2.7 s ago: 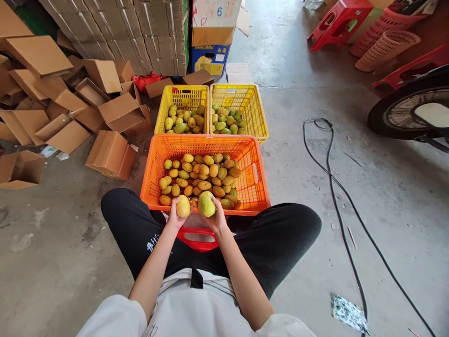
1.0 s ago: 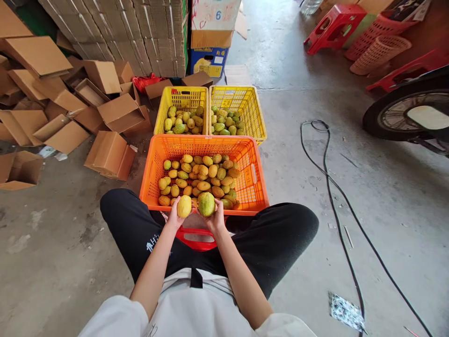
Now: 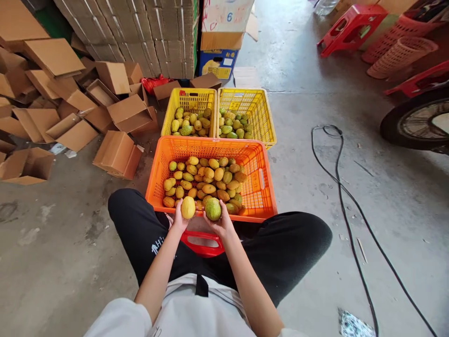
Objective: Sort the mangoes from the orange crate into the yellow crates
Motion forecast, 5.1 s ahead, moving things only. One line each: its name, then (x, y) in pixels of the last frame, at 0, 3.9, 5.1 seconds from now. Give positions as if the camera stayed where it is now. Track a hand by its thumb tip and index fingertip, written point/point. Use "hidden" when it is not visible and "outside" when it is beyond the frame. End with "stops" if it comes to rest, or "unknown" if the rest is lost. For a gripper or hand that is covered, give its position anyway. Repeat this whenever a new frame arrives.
left hand: (183, 199)/(191, 198) (172, 194)/(174, 189) (204, 205)/(199, 197)
right hand: (217, 198)/(211, 200) (222, 166)/(220, 162) (232, 193)/(233, 187)

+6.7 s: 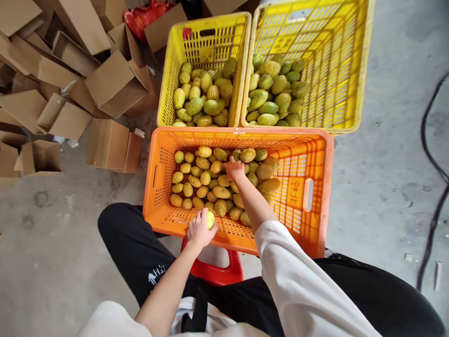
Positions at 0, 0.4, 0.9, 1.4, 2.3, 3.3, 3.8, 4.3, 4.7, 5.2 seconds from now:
yellow mango: (209, 220) (208, 218) (210, 219) (209, 219) (193, 214) (194, 220) (196, 223) (193, 216) (196, 218) (194, 220)
yellow-green mango: hidden hidden hidden (225, 185) (219, 213) (228, 224) (228, 225) (232, 218) (233, 221) (233, 223)
left hand: (213, 222)/(207, 209) (213, 221)/(207, 208) (213, 220)/(208, 208) (213, 221)/(208, 209) (200, 211)/(191, 203) (188, 212)/(194, 210) (203, 220)/(195, 214) (186, 210)/(196, 208) (190, 210)/(199, 209) (192, 212)/(194, 210)
right hand: (225, 175)/(224, 168) (233, 190)/(230, 177) (223, 184)/(221, 176) (222, 189)/(224, 178) (214, 219)/(220, 203) (238, 216)/(229, 212) (239, 210)/(226, 212) (244, 209)/(233, 209) (241, 211)/(232, 213) (241, 211)/(232, 213)

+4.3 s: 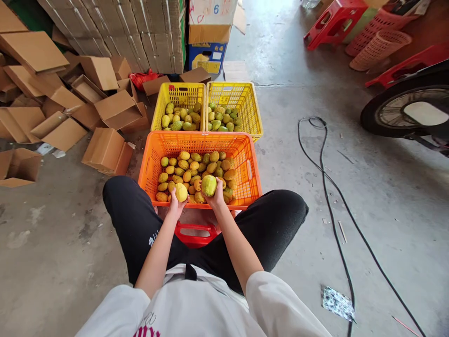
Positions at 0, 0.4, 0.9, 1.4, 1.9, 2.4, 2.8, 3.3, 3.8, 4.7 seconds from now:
left hand: (175, 186)/(182, 187) (178, 186)/(184, 187) (179, 187)/(181, 186) (178, 185)/(185, 186) (179, 182)/(180, 182) (179, 181)/(181, 181) (185, 186)/(182, 183) (179, 183)/(184, 184) (180, 184)/(181, 184) (178, 181)/(181, 184)
right hand: (215, 177)/(208, 177) (214, 183)/(208, 182) (214, 181)/(208, 184) (214, 183)/(207, 183) (209, 182)/(208, 182) (213, 182)/(209, 181) (207, 185)/(205, 184) stops

